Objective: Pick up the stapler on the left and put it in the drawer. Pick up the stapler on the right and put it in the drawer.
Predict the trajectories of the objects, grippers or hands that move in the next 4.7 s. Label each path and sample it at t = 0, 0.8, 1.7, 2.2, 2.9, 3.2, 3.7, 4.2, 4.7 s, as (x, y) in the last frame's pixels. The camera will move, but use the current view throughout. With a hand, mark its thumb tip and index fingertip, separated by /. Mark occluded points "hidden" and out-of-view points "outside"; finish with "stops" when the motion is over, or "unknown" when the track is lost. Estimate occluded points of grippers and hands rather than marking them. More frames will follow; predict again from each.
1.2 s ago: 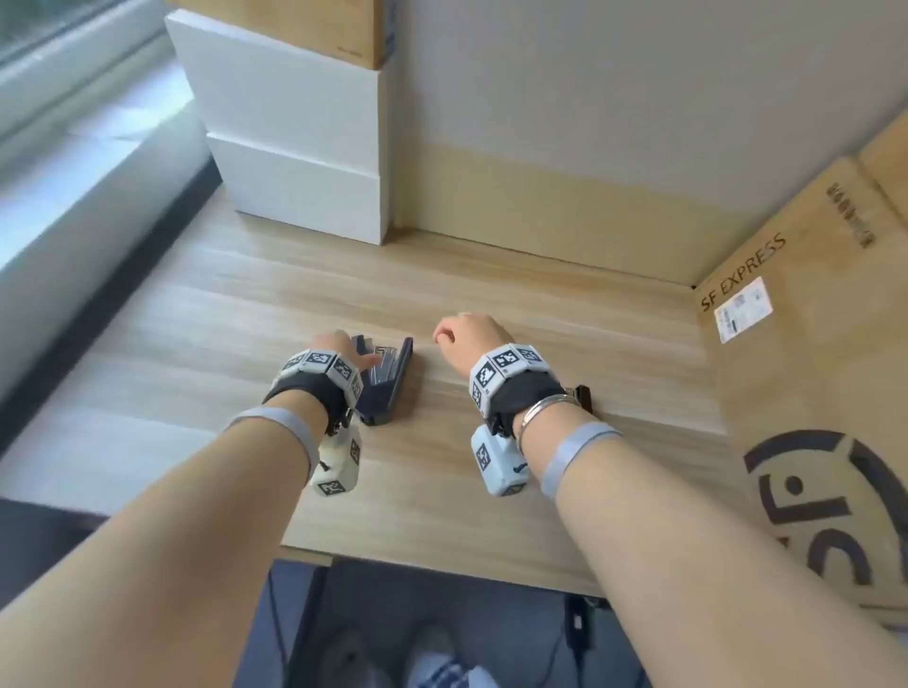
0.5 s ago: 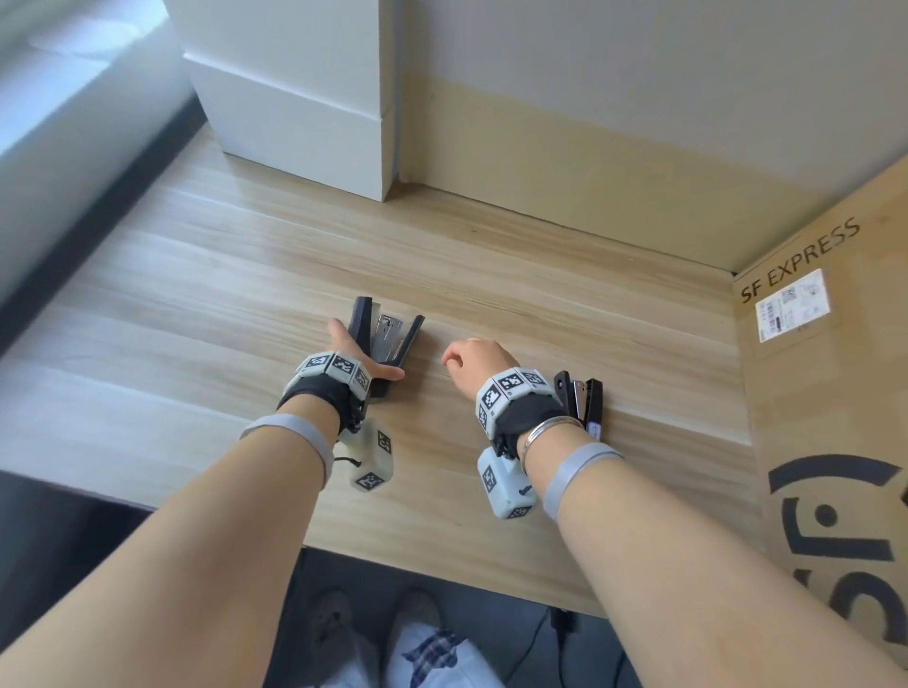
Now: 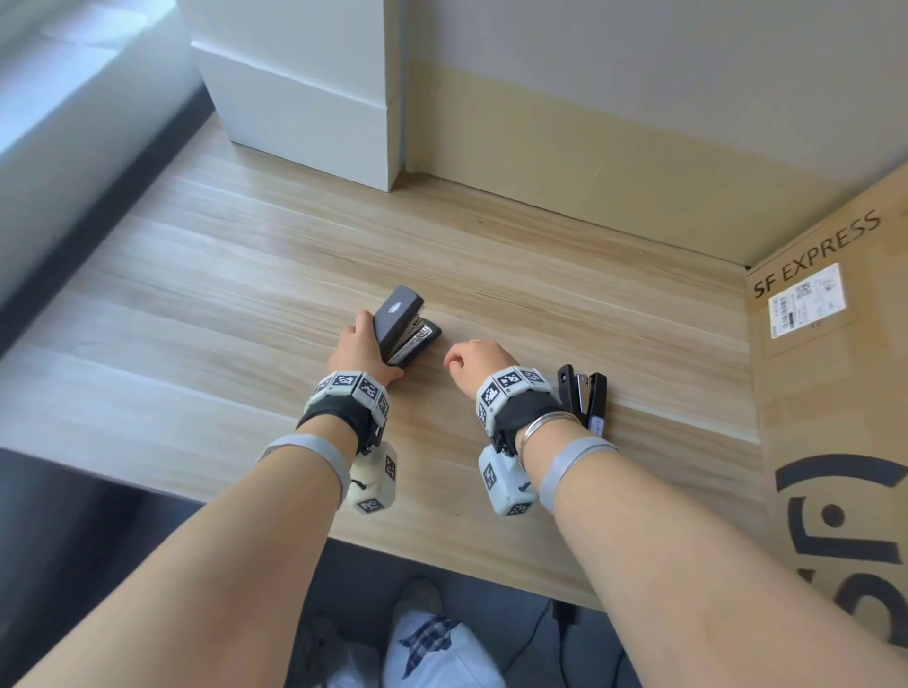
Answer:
large dark gray stapler: (402, 331) (93, 425) (98, 571) (131, 553) (130, 552) (121, 562) stops
small black stapler: (583, 397) (583, 397) (583, 397) (583, 397) (583, 397) (583, 397) (583, 397) (575, 403) (547, 401)
left hand: (402, 374)/(373, 337) (104, 480)/(59, 443) (92, 613)/(72, 596) (126, 590)/(106, 569) (131, 579)/(107, 554) (119, 552)/(118, 531) (237, 454)/(239, 448) (369, 398)/(367, 387) (384, 404)/(386, 380)
right hand: (458, 358)/(443, 366) (264, 412)/(264, 419) (203, 444)/(198, 411) (204, 447)/(200, 410) (204, 455)/(201, 418) (224, 454)/(218, 422) (462, 411)/(453, 401) (578, 414)/(613, 398) (547, 409)/(587, 399)

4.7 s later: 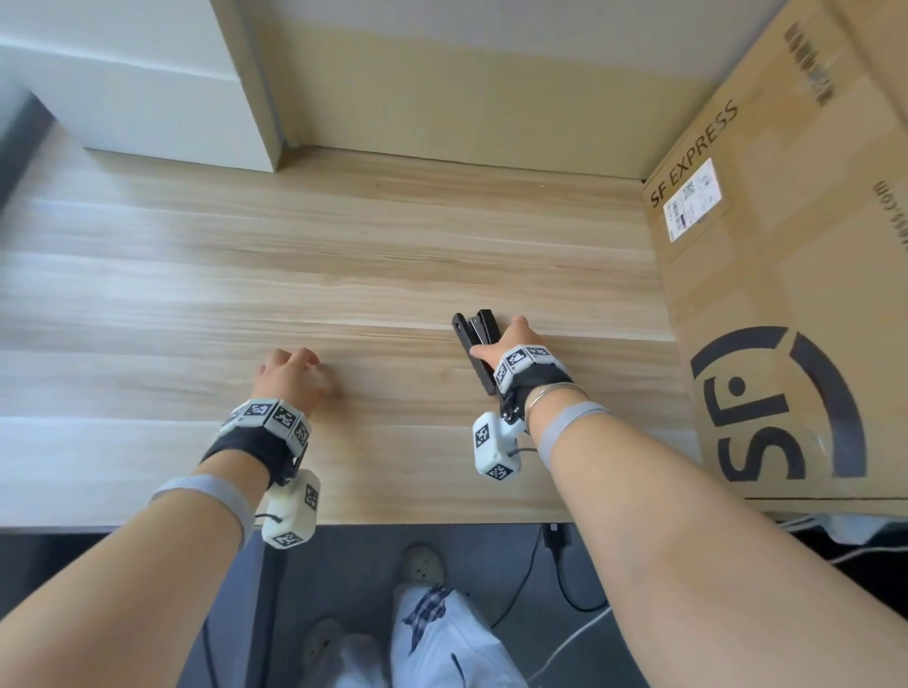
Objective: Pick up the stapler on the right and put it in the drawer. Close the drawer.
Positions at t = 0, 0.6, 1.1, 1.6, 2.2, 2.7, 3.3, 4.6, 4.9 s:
small black stapler: (478, 346) (457, 343) (253, 415) (67, 600) (165, 606) (180, 606) (104, 601) stops
gray drawer with wooden front: (234, 624) (234, 624) (234, 624) (234, 624) (234, 624) (234, 624) (234, 624) (210, 579) (212, 562)
left hand: (315, 385)/(313, 362) (273, 412)/(270, 381) (128, 479)/(136, 444) outside (26, 651)/(40, 626) (54, 647)/(67, 625) outside outside outside
right hand: (474, 352)/(512, 335) (444, 377)/(477, 346) (237, 441)/(260, 410) (75, 624)/(91, 581) (157, 620)/(200, 591) (172, 618)/(211, 601) (97, 591)/(110, 593) (147, 451)/(162, 455) (178, 424)/(177, 437)

